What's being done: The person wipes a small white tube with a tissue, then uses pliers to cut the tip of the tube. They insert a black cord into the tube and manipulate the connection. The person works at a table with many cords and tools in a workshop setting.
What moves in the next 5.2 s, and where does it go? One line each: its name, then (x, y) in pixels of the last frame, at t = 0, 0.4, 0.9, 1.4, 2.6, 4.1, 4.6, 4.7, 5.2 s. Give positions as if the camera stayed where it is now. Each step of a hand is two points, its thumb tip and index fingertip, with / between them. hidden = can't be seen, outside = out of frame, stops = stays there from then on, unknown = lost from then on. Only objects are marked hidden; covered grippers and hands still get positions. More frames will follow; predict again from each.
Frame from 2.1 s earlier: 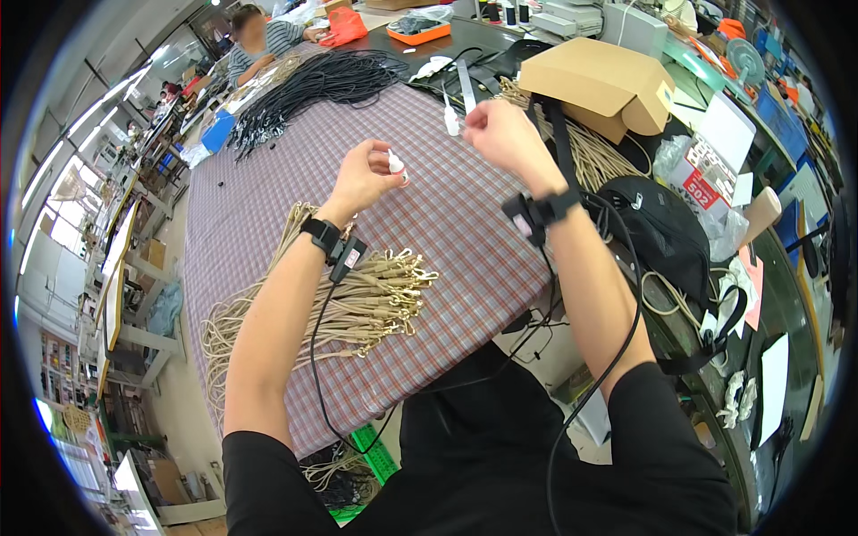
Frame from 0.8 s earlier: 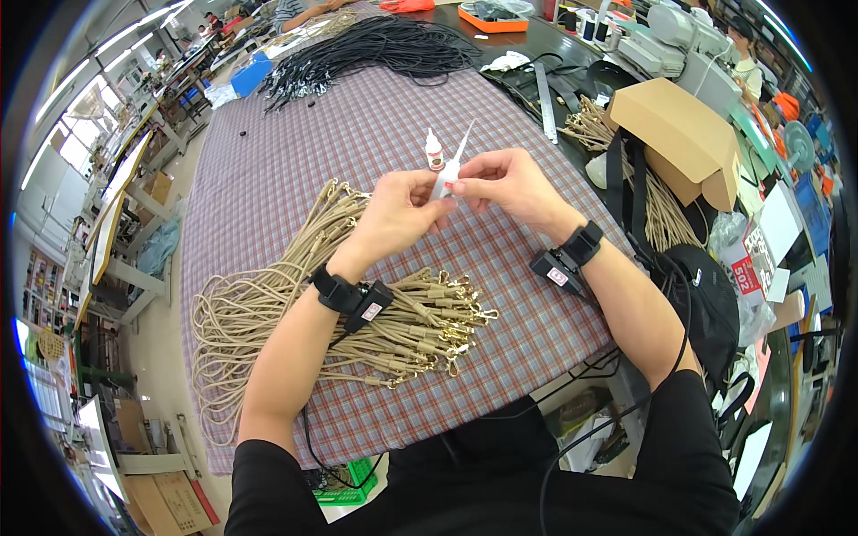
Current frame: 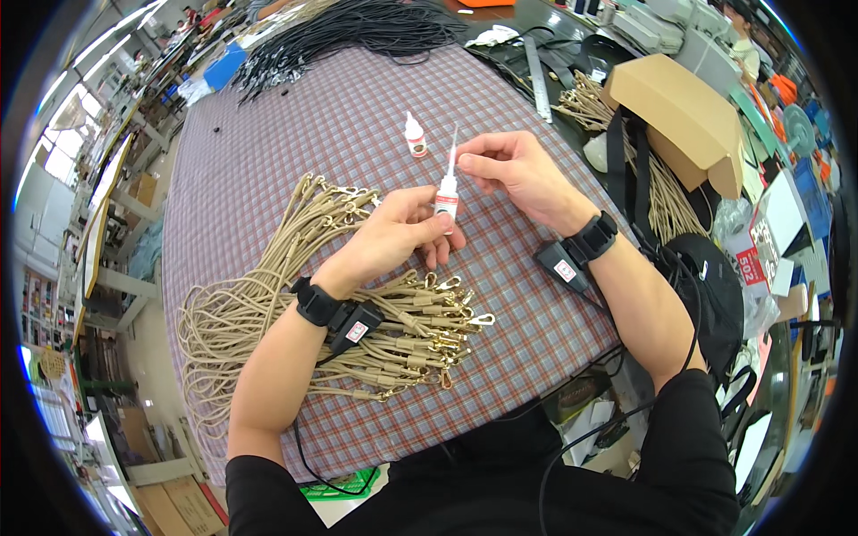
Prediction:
white glue bottle with red label: (446, 205) (438, 200) (432, 208) (450, 225) (543, 377) (509, 240) (523, 316) stops
thin translucent glue nozzle tip: (453, 149) (438, 150) (427, 158) (445, 170) hidden hidden hidden hidden hidden
crumpled white tissue: (755, 371) (755, 371) (755, 371) (748, 356) (589, 357) (592, 268) (535, 155) (517, 152) (476, 142)
left hand: (448, 216)/(455, 213) (428, 207)/(438, 203) (419, 207)/(429, 201) (422, 221)/(435, 221) (540, 386)/(523, 380) (488, 248)/(471, 228) (461, 166)/(449, 172) (467, 150)/(451, 155) (479, 170)/(469, 176)
right hand: (457, 162)/(448, 163) (476, 157)/(486, 160) (613, 401)/(624, 403) (748, 373)/(757, 354) (582, 347)/(569, 324) (626, 242)/(606, 223) (560, 118)/(537, 102) (537, 108)/(503, 102) (490, 131)/(484, 123)

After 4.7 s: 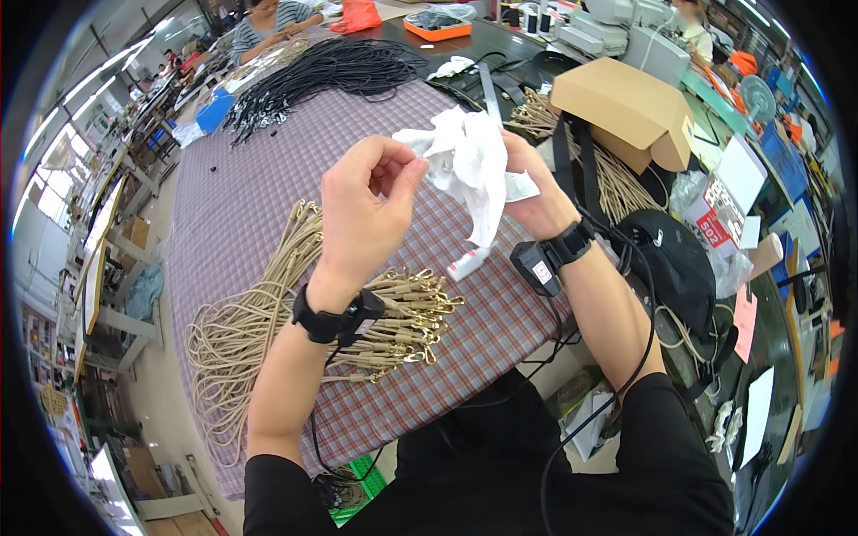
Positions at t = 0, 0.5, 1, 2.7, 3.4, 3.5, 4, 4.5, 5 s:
crumpled white tissue: (469, 163) (433, 159) (433, 164) (446, 181) (435, 175) stops
left hand: (421, 162)/(410, 167) (435, 178)/(427, 184) (466, 217)/(456, 217) (433, 182)/(425, 161) (440, 185)/(424, 160) (438, 184)/(422, 159) (428, 178)/(418, 161) (431, 186)/(416, 176) (433, 187)/(422, 170)
right hand: (478, 124)/(451, 124) (445, 149)/(440, 143) (447, 152)/(434, 143) (456, 159)/(434, 148) (446, 164)/(426, 153) (444, 165)/(424, 155) (444, 167)/(420, 163) (445, 169)/(421, 166) (454, 163)/(423, 164)

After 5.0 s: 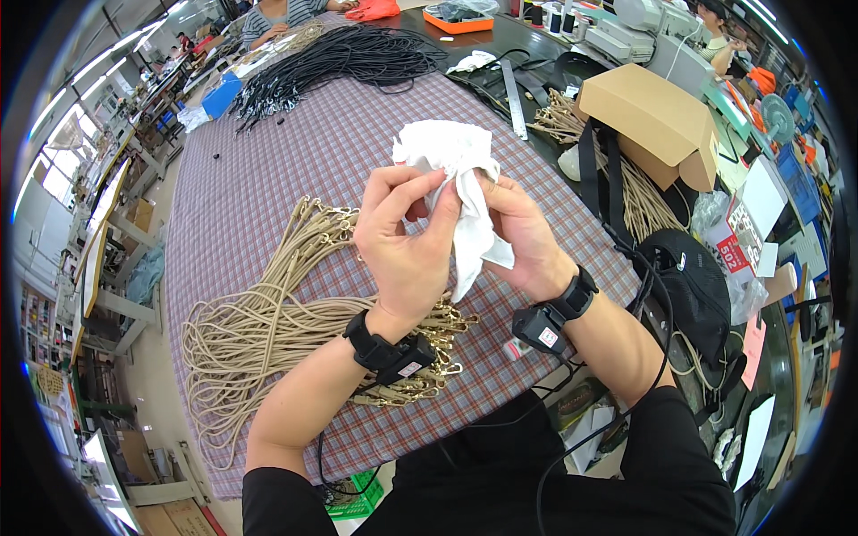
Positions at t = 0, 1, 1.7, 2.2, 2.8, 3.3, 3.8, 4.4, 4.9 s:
white glue bottle with red label: (400, 157) (400, 157) (400, 157) (400, 157) (391, 156) (415, 196) (433, 201) stops
crumpled white tissue: (456, 181) (568, 179) (553, 231) (506, 123) (493, 164) (455, 168) (466, 165) stops
left hand: (457, 194)/(445, 174) (490, 384)/(476, 369) (585, 473)/(580, 446) (391, 266)/(376, 245) (401, 164)/(391, 160) (429, 213)/(417, 202) (443, 220)/(429, 202) stops
right hand: (482, 169)/(447, 168) (575, 147)/(554, 142) (551, 201)/(541, 202) (525, 92)/(502, 84) (496, 100)/(487, 107) (463, 149)/(446, 148) (471, 149)/(457, 151) (469, 158)/(457, 161) (472, 160)/(460, 161)

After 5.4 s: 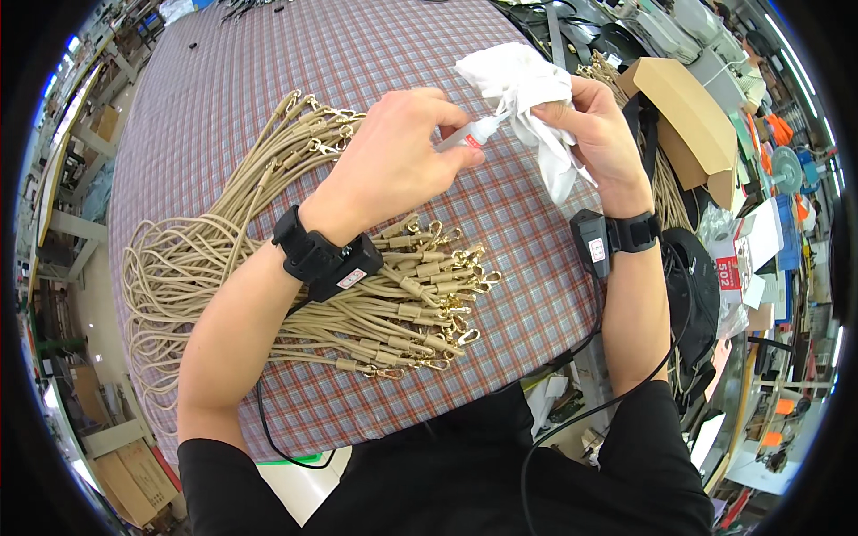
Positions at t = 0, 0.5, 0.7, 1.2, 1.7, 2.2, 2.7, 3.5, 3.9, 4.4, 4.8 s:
white glue bottle with red label: (475, 135) (467, 140) (462, 139) (452, 137) (447, 139) (455, 130) hidden hidden hidden (444, 132) (434, 126)
thin translucent glue nozzle tip: (503, 113) hidden hidden hidden hidden (468, 101) hidden hidden hidden (446, 103) (427, 101)
crumpled white tissue: (527, 102) (508, 109) (494, 109) (471, 116) (472, 114) (517, 107) (472, 135) (447, 148) (444, 149) (517, 93) (562, 295)
left hand: (474, 155)/(463, 130) (465, 160)/(460, 134) (459, 157)/(453, 141) (451, 158)/(450, 143) (456, 160)/(450, 142) (453, 157)/(450, 144) (449, 149)/(465, 138) (437, 157)/(445, 144) (434, 157)/(436, 148) (441, 153)/(442, 138) (434, 148)/(442, 124)
right hand: (528, 108)/(516, 93) (501, 120)/(500, 100) (485, 117)/(492, 101) (461, 111)/(469, 99) (462, 116)/(466, 105) (514, 82)/(504, 61) (461, 113)/(457, 100) (448, 122)/(443, 113) (445, 123)/(444, 115) (538, 72)/(526, 72) (588, 272)/(559, 257)

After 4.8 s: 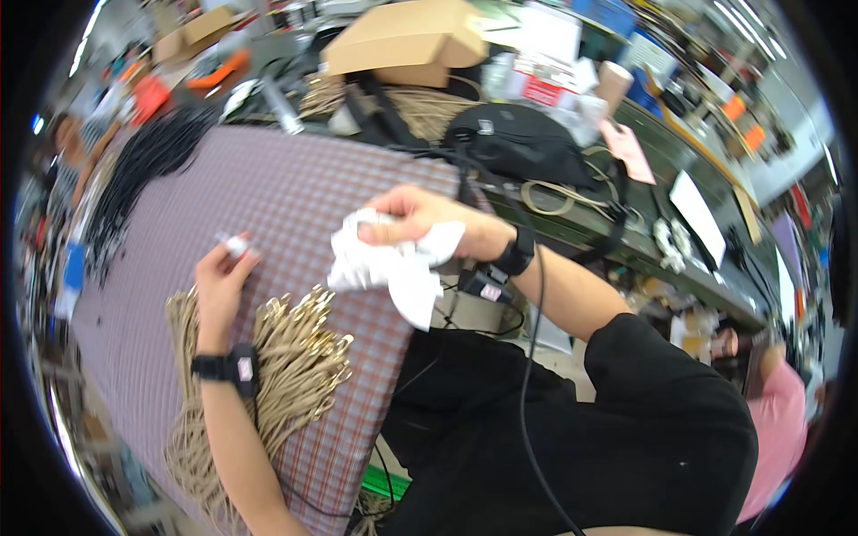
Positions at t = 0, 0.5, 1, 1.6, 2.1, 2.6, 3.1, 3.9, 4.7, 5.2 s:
white glue bottle with red label: (239, 248) (230, 252) (228, 272) (374, 309) (382, 306) (386, 306) (386, 310) (390, 313) (444, 345) (448, 335)
thin translucent glue nozzle tip: (223, 239) (205, 233) (203, 234) (365, 258) (379, 258) (391, 260) (395, 266) (405, 272) (434, 309) (435, 292)
crumpled white tissue: (389, 261) (672, 204) (647, 177) stops
scissors with cloth-wrapped handles: (669, 234) (669, 234) (669, 234) (678, 269) (510, 306) (427, 266) (434, 253) (469, 263) (497, 291) (494, 255)
left hand: (250, 259)/(245, 240) (236, 254)/(235, 242) (238, 281)/(235, 266) (379, 319)/(380, 298) (389, 315)/(394, 299) (393, 321)/(391, 305) (395, 323)/(391, 309) (402, 327)/(390, 302) (452, 354)/(446, 332) (444, 327)/(460, 324)
right hand: (358, 238)/(348, 247) (687, 184)/(681, 176) (675, 198)/(679, 199) (672, 282)/(672, 273) (517, 346)/(515, 302) (463, 313)/(460, 263) (473, 300)/(472, 250) (495, 313)/(497, 273) (508, 337)/(509, 298) (528, 302)/(525, 255)

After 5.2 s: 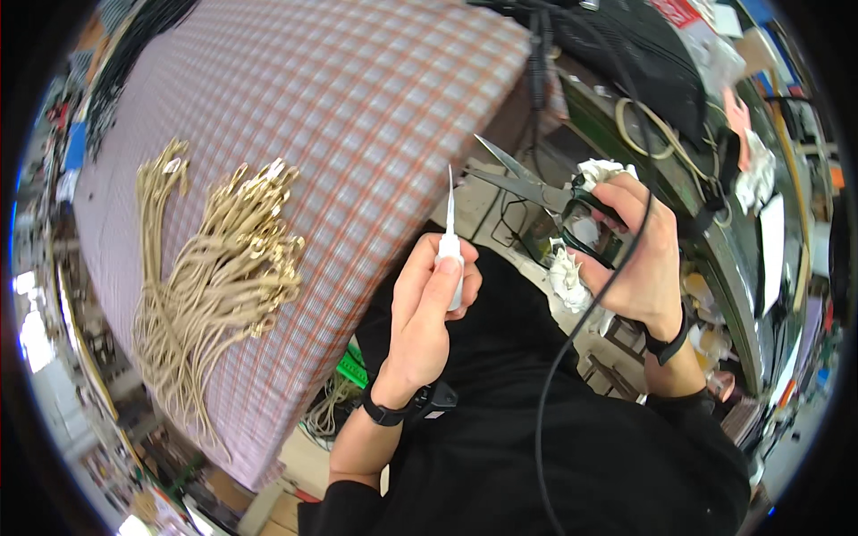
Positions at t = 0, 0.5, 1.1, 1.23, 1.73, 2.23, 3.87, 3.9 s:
white glue bottle with red label: (450, 268) (605, 241) (634, 224) (634, 223) (636, 219) (631, 221) (631, 209) (631, 209)
thin translucent glue nozzle tip: (450, 201) (629, 209) (651, 202) (651, 202) (653, 197) stops
scissors with cloth-wrapped handles: (558, 201) (697, 255) (697, 242) stops
left hand: (446, 257)/(472, 255) (612, 242)/(613, 244) (640, 222)/(638, 237) (640, 222)/(638, 237) (643, 220)/(639, 234) (638, 223)/(634, 234) (647, 206)/(628, 207) (648, 204)/(627, 208)
right hand: (571, 257)/(593, 194) (668, 294)/(698, 273) (669, 284)/(698, 264) (670, 285)/(699, 265) stops

